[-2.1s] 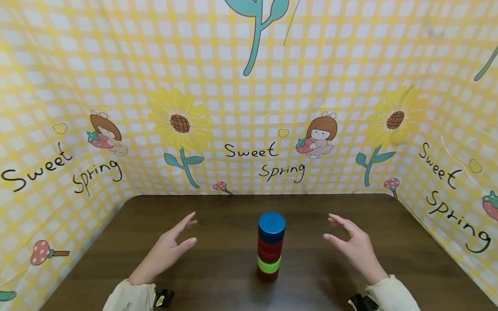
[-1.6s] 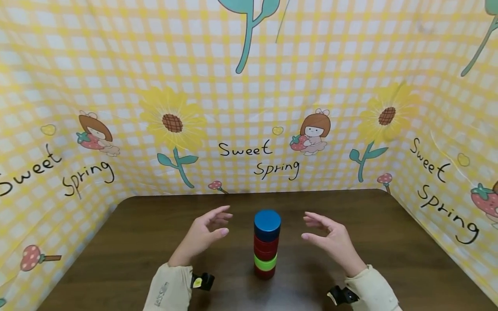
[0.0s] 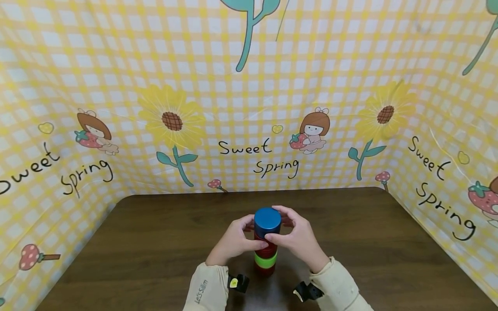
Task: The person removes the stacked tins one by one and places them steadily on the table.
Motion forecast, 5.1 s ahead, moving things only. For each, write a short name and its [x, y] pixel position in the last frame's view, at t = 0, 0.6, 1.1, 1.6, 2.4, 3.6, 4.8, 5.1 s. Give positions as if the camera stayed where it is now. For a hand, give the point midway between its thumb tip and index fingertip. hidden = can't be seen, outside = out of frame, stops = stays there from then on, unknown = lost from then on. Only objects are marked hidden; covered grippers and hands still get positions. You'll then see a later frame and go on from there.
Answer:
blue round tin: [268, 222] [274, 223] [288, 221] [302, 220] [308, 231] [307, 247] stops
right hand: [260, 218] [266, 217] [280, 217] [294, 217] [301, 228] [298, 242] stops

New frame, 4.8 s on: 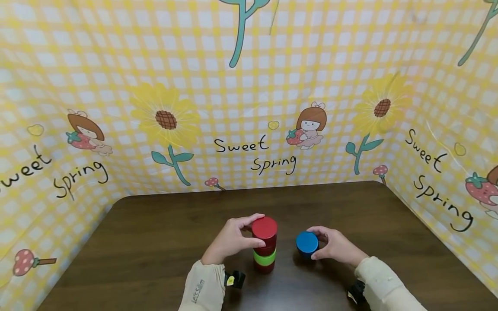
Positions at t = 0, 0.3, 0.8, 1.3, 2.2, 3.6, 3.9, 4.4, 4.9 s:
blue round tin: [307, 245] [306, 246] [303, 251] [302, 254] stops
left hand: [257, 227] [258, 227] [258, 227] [258, 227] [257, 226] [243, 227] [245, 230] [246, 227] [250, 229]
right hand: [298, 242] [297, 243] [294, 247] [294, 250] [297, 252] [286, 223] [277, 224] [267, 225] [259, 229]

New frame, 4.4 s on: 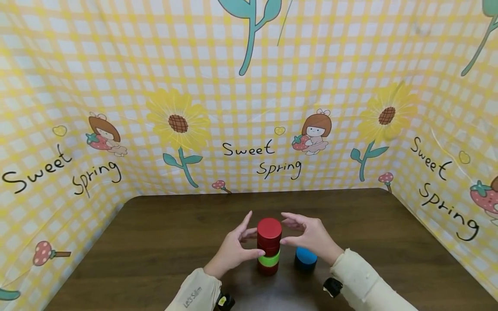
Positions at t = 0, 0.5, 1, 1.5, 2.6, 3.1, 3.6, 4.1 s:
red round tin: [269, 232] [269, 232] [269, 233] [271, 232] [290, 230] [305, 233] [312, 235] [316, 236]
left hand: [251, 227] [255, 229] [259, 230] [261, 234] stops
right hand: [271, 226] [264, 229] [262, 228] [263, 229] [281, 227] [297, 230] [304, 232] [308, 233]

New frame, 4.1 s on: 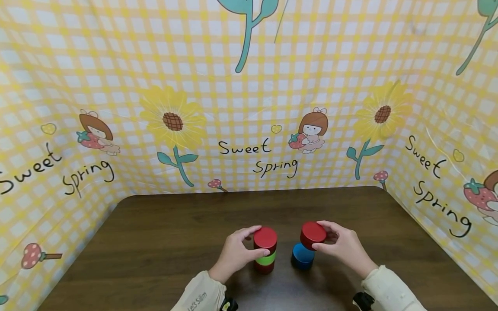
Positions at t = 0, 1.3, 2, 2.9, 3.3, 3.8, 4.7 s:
red round tin: [313, 235] [335, 237] [333, 239] [332, 244] [330, 244] [329, 246] [327, 249]
right hand: [305, 232] [326, 235] [325, 236] [323, 241] [321, 241] [320, 244] [318, 247]

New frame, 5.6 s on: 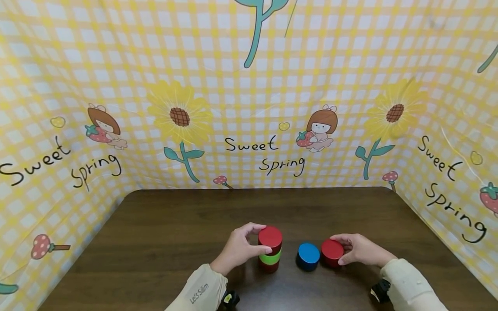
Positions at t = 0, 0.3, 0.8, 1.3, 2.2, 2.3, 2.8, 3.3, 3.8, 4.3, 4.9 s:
left hand: [260, 236] [260, 236] [260, 236] [260, 236] [257, 238] [257, 240] [259, 247] stops
right hand: [323, 249] [324, 251] [326, 252] [331, 250] [318, 235] [310, 235] [288, 228] [272, 230] [264, 235] [259, 236] [259, 238]

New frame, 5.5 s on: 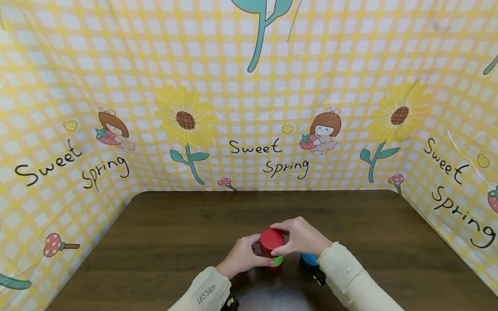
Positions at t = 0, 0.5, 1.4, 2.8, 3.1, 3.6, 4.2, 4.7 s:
red round tin: [272, 242] [272, 242] [282, 237] [302, 240] [309, 240] [318, 239] [329, 242] [340, 242]
right hand: [261, 240] [261, 240] [270, 235] [290, 237] [297, 237] [306, 235] [317, 238] [328, 239]

